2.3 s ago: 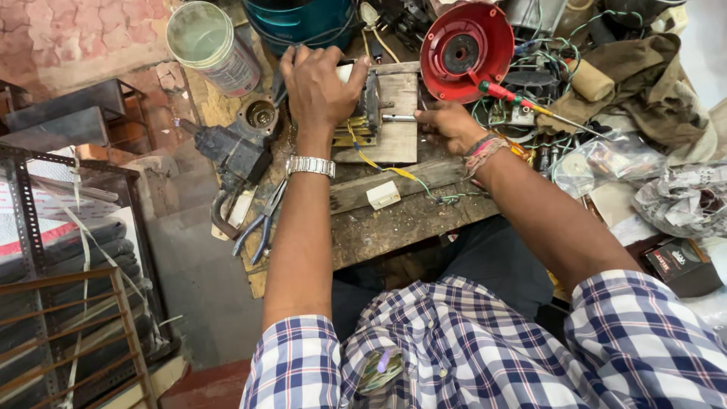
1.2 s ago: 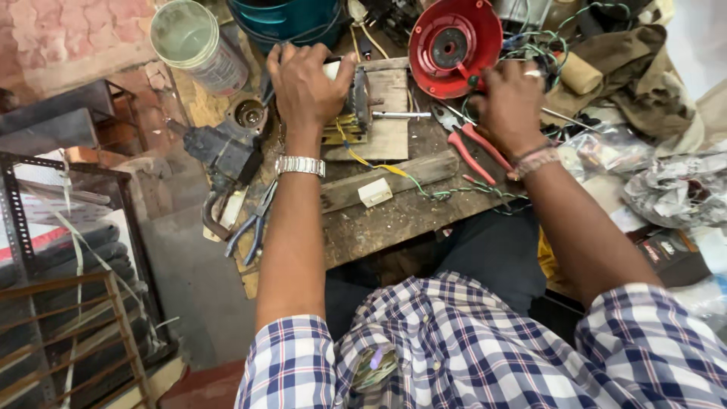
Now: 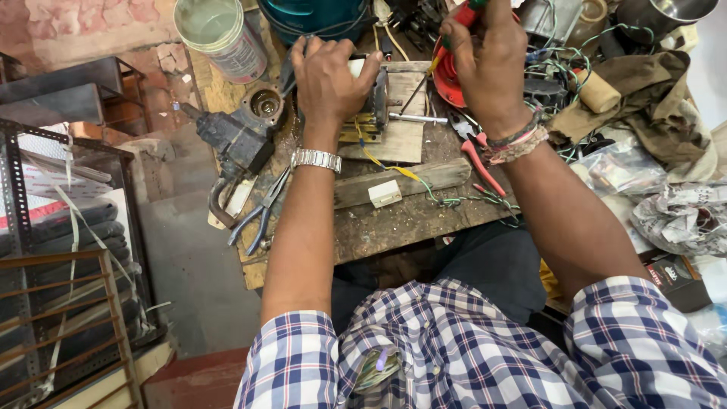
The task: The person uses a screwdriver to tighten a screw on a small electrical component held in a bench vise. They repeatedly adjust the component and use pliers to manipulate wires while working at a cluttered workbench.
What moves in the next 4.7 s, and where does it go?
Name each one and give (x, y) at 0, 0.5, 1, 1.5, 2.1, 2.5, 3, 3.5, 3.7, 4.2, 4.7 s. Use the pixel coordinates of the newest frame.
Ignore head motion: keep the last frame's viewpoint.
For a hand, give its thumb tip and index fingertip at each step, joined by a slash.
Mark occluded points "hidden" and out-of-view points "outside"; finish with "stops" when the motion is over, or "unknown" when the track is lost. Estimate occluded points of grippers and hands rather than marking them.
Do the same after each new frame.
red and green screwdriver: (436, 59) (427, 65) (404, 98) (420, 61) (410, 143) (436, 90) (454, 108) (521, 156) (519, 160) (533, 159) (429, 112)
right hand: (451, 19)/(471, 8) (443, 24)/(443, 14) (405, 98)/(407, 91) (430, 17)/(427, 22) (396, 200)/(413, 199) (478, 33)/(470, 59) (448, 108)/(447, 102) (421, 120)/(425, 104) (425, 118)/(433, 112) (426, 121)/(440, 116) (455, 84)/(444, 115)

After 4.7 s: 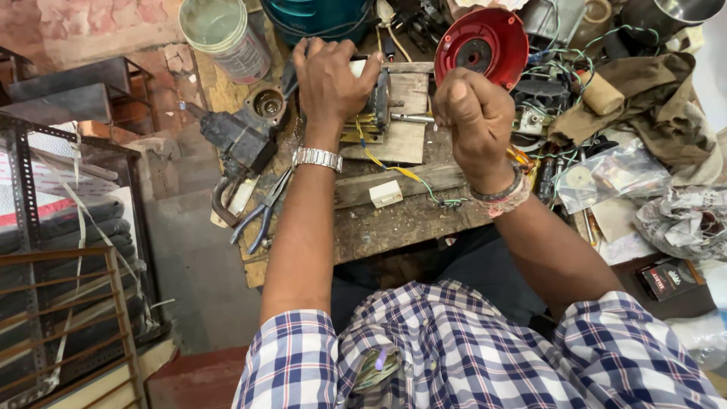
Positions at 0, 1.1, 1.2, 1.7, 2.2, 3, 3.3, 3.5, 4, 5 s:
silver T-handle socket wrench: (423, 119) (423, 119) (423, 119) (423, 119) (423, 119) (421, 118) (452, 104) (444, 81) (424, 68) (433, 121)
red and green screwdriver: (433, 111) (400, 189) (397, 194) (414, 198) (525, 129) (531, 128) stops
right hand: (459, 84)/(448, 114) (373, 253)/(392, 249) (377, 261)/(390, 256) (371, 278)/(396, 270) (457, 128)/(461, 119) (430, 118)/(442, 106) (463, 111)/(472, 90) (455, 84)/(459, 78) (438, 67)/(441, 63) (442, 144)/(438, 128)

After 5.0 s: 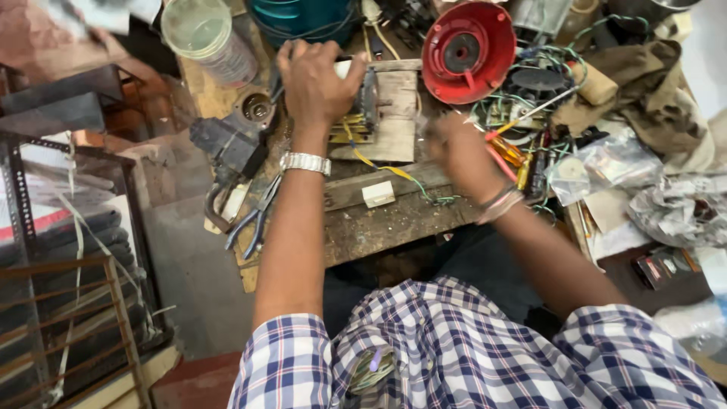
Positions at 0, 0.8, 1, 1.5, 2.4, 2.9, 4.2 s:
silver T-handle socket wrench: (421, 123) (406, 152) stops
red-handled pliers: (495, 156) (493, 154) (500, 156) (500, 152) (470, 64) (438, 64) (442, 97)
right hand: (432, 145)/(428, 130) (483, 187)/(487, 163) (505, 165)/(496, 175) (494, 157)/(487, 161) (488, 112)/(463, 81) (457, 80)/(441, 66) (478, 119)/(455, 100)

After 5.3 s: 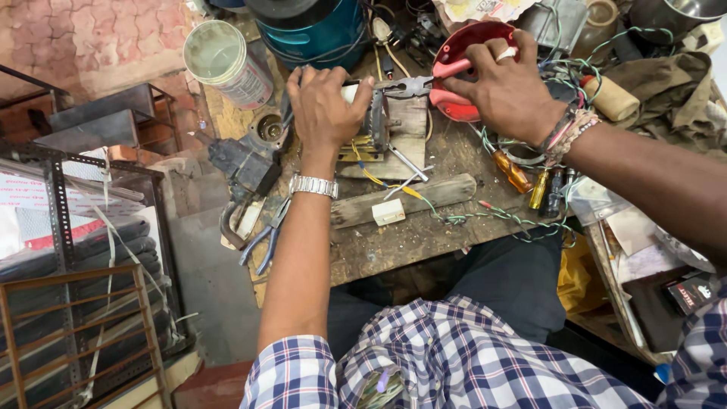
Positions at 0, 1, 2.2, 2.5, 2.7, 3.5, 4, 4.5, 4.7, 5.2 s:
silver T-handle socket wrench: (412, 168) (412, 168) (412, 168) (412, 168) (412, 168) (436, 127) (512, 76) (557, 71) (520, 83) (561, 131)
red-handled pliers: (433, 85) (429, 90) (464, 214) (496, 165) (496, 174) stops
left hand: (371, 78)/(344, 89) (367, 83)/(345, 86) (365, 81)/(345, 89) (361, 83)/(341, 92) (363, 84)/(342, 93) (369, 83)/(346, 92) (370, 84)/(347, 93) (396, 93)/(374, 60) (480, 124)/(434, 43) (157, 75)/(179, 52)
right hand: (475, 93)/(448, 84) (466, 99)/(468, 89) (455, 236)/(454, 218) (506, 189)/(496, 156) (475, 180)/(466, 167) (439, 145)/(447, 136) (534, 85)/(545, 71) (582, 69)/(588, 65) (549, 82)/(555, 77) (590, 138)/(594, 133)

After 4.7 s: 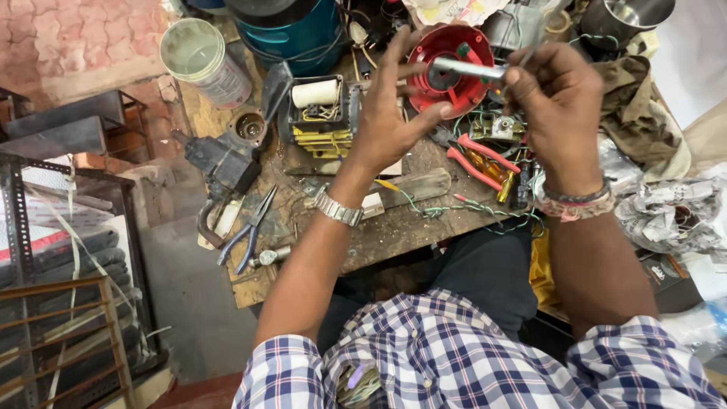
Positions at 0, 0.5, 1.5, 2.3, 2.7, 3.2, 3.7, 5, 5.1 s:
silver T-handle socket wrench: (484, 72) (525, 118) (538, 144) (403, 135) (399, 132) (403, 133) (401, 133) (400, 131) (405, 126)
left hand: (448, 111)/(402, 34) (126, 69)/(149, 47) (213, 94)/(228, 87) (303, 114)/(281, 84) (348, 79)/(337, 76) (352, 79)/(336, 80) stops
right hand: (510, 71)/(516, 66) (551, 124)/(554, 119) (566, 149)/(568, 140) (414, 135)/(414, 133) (408, 130)/(409, 131) (406, 139)/(404, 131) (406, 142)/(409, 129) (420, 138)/(418, 127) (418, 137)/(422, 129)

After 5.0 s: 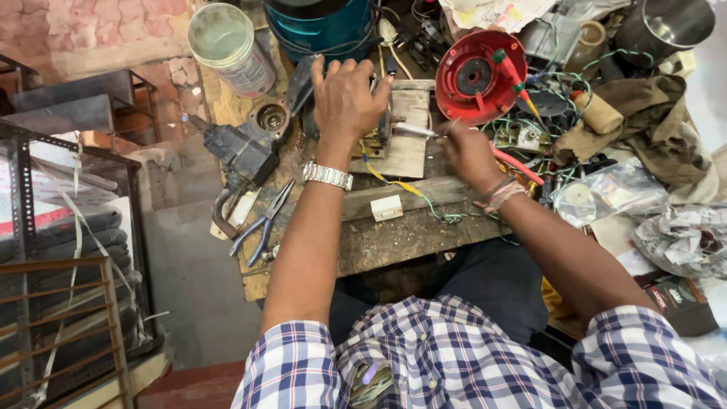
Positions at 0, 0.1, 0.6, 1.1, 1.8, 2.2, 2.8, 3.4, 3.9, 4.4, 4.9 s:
right hand: (444, 140)/(443, 129) (442, 140)/(446, 132) (434, 131)/(433, 130) (429, 138)/(428, 134) (440, 154)/(432, 148) (447, 141)/(440, 136) (431, 128)/(429, 133) (431, 135)/(428, 129) (439, 156)/(431, 151) (445, 150)/(433, 144) (446, 141)/(440, 136)

